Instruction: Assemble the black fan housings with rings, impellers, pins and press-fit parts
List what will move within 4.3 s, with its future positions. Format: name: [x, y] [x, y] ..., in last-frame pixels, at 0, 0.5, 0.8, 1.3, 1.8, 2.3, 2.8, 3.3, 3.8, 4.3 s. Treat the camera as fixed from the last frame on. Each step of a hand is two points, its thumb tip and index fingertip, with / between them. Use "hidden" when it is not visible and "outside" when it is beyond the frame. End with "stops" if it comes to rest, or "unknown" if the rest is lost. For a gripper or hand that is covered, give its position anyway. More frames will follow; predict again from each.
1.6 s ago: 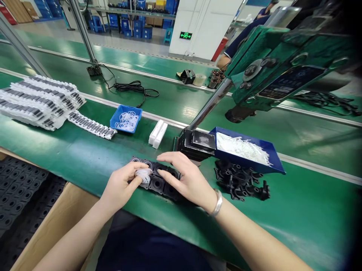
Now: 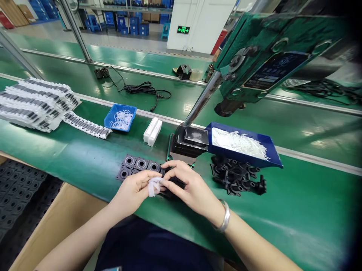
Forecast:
bunch of white rings: [154, 186] [158, 184] [153, 183] [167, 190] [158, 180] [171, 183] [178, 192] [180, 193] [174, 185] [183, 187]
thin white ring: hidden [166, 179] [168, 171] stops
thin white ring: hidden hidden hidden hidden hidden [178, 181] [182, 172] [184, 173] [187, 173] [187, 173]
left hand: [159, 187]/[162, 180] [164, 182]/[165, 178] [155, 181]/[162, 178] [161, 187]/[171, 188] [159, 180]/[167, 177] [178, 182]/[176, 178] [173, 186]/[183, 187] [177, 187]/[183, 188] [175, 181]/[183, 181] [182, 183]/[188, 182]
right hand: [165, 181]/[165, 183] [172, 175]/[174, 179] [173, 168]/[174, 173] [182, 173]/[170, 167] [185, 173]/[178, 166] [184, 181]/[186, 184] [187, 170]/[187, 171] [196, 177]/[184, 170] [205, 179]/[199, 169] [201, 184]/[201, 188]

